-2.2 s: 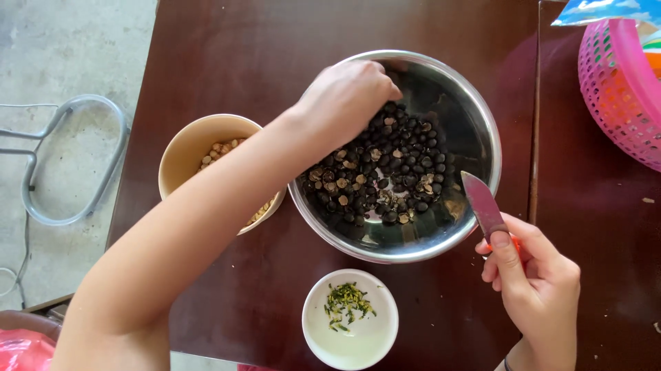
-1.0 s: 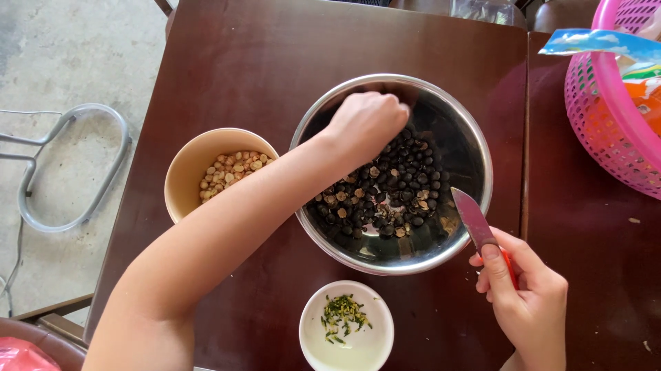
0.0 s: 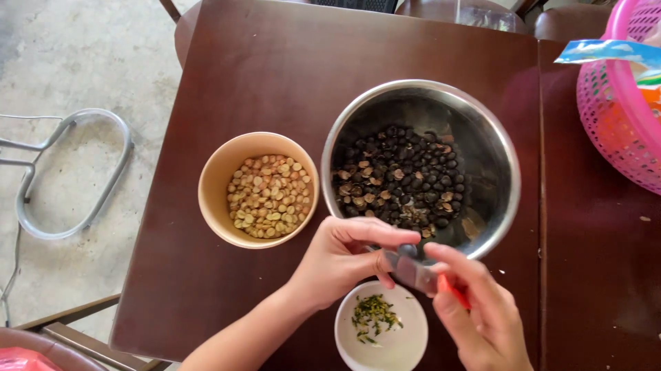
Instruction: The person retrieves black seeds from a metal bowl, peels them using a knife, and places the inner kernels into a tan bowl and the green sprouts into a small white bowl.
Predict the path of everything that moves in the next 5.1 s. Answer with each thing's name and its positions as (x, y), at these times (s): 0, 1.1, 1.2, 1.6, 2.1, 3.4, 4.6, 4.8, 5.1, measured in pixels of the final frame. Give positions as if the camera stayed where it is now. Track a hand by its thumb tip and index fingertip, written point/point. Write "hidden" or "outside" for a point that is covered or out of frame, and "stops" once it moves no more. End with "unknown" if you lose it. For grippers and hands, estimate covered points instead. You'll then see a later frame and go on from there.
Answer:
knife with orange handle: (432, 282) (396, 282) (396, 283) (402, 273) (415, 289) (395, 302) (419, 289) (409, 289) (442, 269)
black lotus seed with pale kernel: (407, 250) (379, 263) (380, 264) (382, 259) (408, 272) (399, 281) (412, 263) (403, 267) (396, 250)
left hand: (397, 261)/(411, 238) (385, 277)/(365, 260) (386, 278)/(363, 259) (382, 264)/(368, 253) (397, 287)/(393, 254) (392, 283)/(399, 265) (401, 278)/(403, 248) (396, 273)/(406, 247) (386, 257)/(399, 236)
right hand: (440, 292)/(433, 250) (417, 295)/(401, 268) (417, 294)/(399, 270) (422, 282)/(404, 282) (429, 303)/(422, 284) (404, 311)/(415, 289) (435, 302)/(427, 286) (428, 305)/(422, 288) (459, 278)/(434, 273)

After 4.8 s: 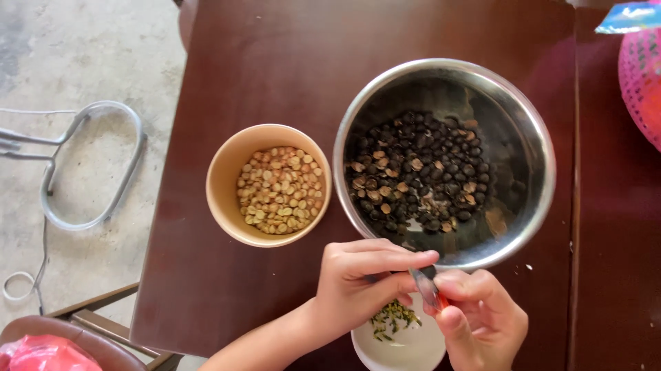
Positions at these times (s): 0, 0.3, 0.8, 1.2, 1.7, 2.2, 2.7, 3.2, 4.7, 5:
knife with orange handle: (433, 294) (468, 272) (454, 251) (422, 280) (420, 296) (420, 291) (420, 298) (414, 299) (418, 290) (416, 288)
black lotus seed with pale kernel: (427, 271) (419, 254) (410, 242) (415, 258) (410, 269) (412, 269) (419, 276) (418, 276) (422, 271) (423, 272)
left hand: (419, 278)/(431, 252) (408, 260)/(422, 239) (400, 256)/(411, 230) (401, 267)/(411, 244) (403, 274)/(401, 261) (391, 270)/(392, 265) (409, 281)/(410, 265) (415, 289)/(405, 270) (407, 274)/(423, 256) (408, 270)/(422, 257)
right hand: (454, 313)/(445, 291) (487, 283)/(458, 275) (464, 280)/(467, 241) (436, 296)/(436, 257) (422, 307)/(424, 266) (421, 303)/(425, 270) (418, 311)/(437, 273) (416, 309)/(428, 273) (424, 307)/(445, 282) (417, 301)/(449, 273)

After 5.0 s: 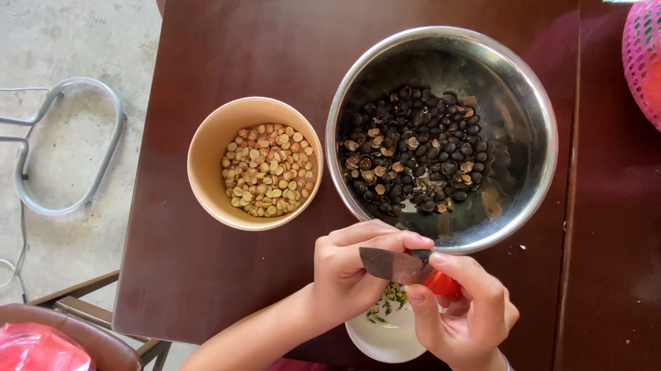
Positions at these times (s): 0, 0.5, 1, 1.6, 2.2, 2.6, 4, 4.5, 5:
knife with orange handle: (413, 272) (424, 263) (471, 231) (423, 264) (420, 278) (431, 269) (427, 276) (458, 268) (482, 261)
black lotus seed with pale kernel: (420, 256) (427, 252) (425, 241) (418, 242) (412, 256) (420, 264) (404, 252) (375, 224) (431, 276)
left hand: (405, 254)/(420, 240) (408, 250)/(418, 247) (414, 245)/(428, 225) (405, 245)/(418, 224) (400, 260)/(401, 248) (409, 254)/(397, 255) (388, 250)/(399, 261) (365, 238)/(368, 226) (430, 286)/(428, 258)
right hand: (415, 285)/(447, 256) (430, 279)/(443, 265) (491, 250)/(459, 217) (423, 276)/(435, 233) (435, 297)/(434, 255) (451, 283)/(423, 252) (452, 283)/(417, 256) (478, 268)/(436, 238) (446, 285)/(430, 258)

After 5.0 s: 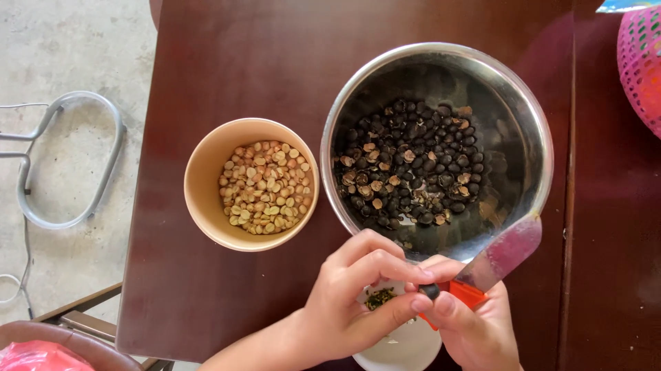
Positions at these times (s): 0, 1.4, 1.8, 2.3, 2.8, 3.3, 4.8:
knife with orange handle: (481, 274) (487, 263) (490, 271) (506, 277) (515, 279) (483, 296) (487, 280)
black lotus seed with pale kernel: (429, 292) (428, 305) (421, 299) (427, 304) (434, 296) (426, 300) (427, 298)
left hand: (426, 304)/(424, 276) (411, 303)/(434, 288) (423, 302)/(428, 284) (435, 311)/(433, 288) (436, 305)/(447, 283) (427, 302)/(441, 286) (419, 295)/(432, 286)
right hand: (445, 299)/(429, 270) (428, 310)/(442, 298) (438, 315)/(429, 291) (437, 312)/(426, 298) (435, 293)/(433, 286) (432, 303)/(423, 296) (438, 299)/(426, 287)

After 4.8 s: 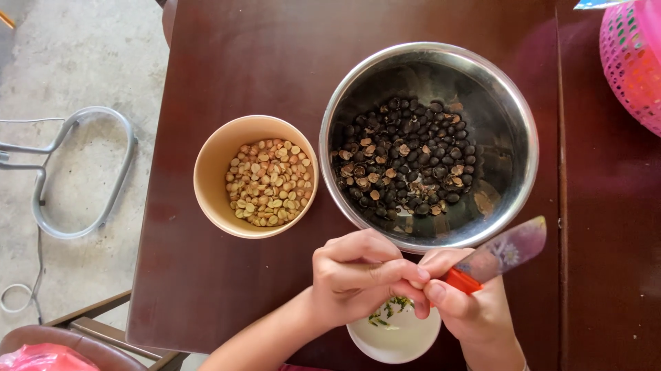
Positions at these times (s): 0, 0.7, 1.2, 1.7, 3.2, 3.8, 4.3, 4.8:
knife with orange handle: (480, 267) (491, 258) (493, 267) (476, 256) (437, 288) (435, 276) (431, 286) (434, 286)
black lotus seed with pale kernel: (421, 284) (414, 251) (419, 249) (423, 276) (420, 267) (421, 265) (416, 270) (421, 276)
left hand: (412, 281)/(422, 268) (409, 257)/(424, 240) (409, 254)/(419, 235) (424, 296)/(419, 258) (396, 264)/(418, 251) (407, 261)/(415, 252) (400, 268)/(406, 254) (401, 267)/(413, 254)
right hand: (433, 287)/(422, 277) (465, 233)/(462, 217) (449, 240)/(448, 223) (437, 281)/(423, 267) (462, 292)/(407, 240) (455, 283)/(407, 251) (450, 294)/(408, 251) (452, 293)/(409, 255)

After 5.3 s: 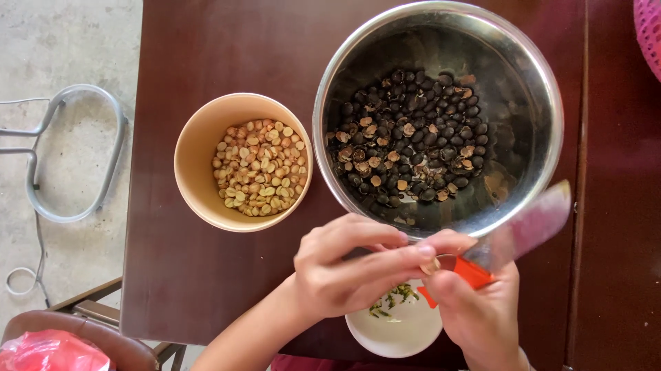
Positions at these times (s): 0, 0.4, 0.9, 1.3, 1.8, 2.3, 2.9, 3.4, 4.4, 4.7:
knife with orange handle: (492, 256) (502, 265) (496, 258) (425, 221) (348, 207) (498, 194) (532, 223) (521, 143) outside outside
black lotus seed with pale kernel: (430, 265) (422, 266) (413, 248) (296, 239) (311, 232) (420, 205) (448, 179) (426, 146) hidden hidden
left hand: (420, 269)/(423, 246) (417, 266)/(424, 252) (401, 245)/(422, 235) (298, 238)/(305, 222) (310, 232)/(311, 217) (393, 199)/(418, 185) (431, 169)/(448, 156) (408, 152)/(418, 132) (399, 184)/(420, 146) (418, 125)/(434, 119)
right hand: (454, 280)/(426, 243) (447, 266)/(429, 261) (449, 259)/(429, 249) (375, 231)/(371, 225) (325, 223)/(324, 201) (431, 200)/(430, 191) (459, 185)/(466, 186) (457, 153)/(458, 152) outside outside

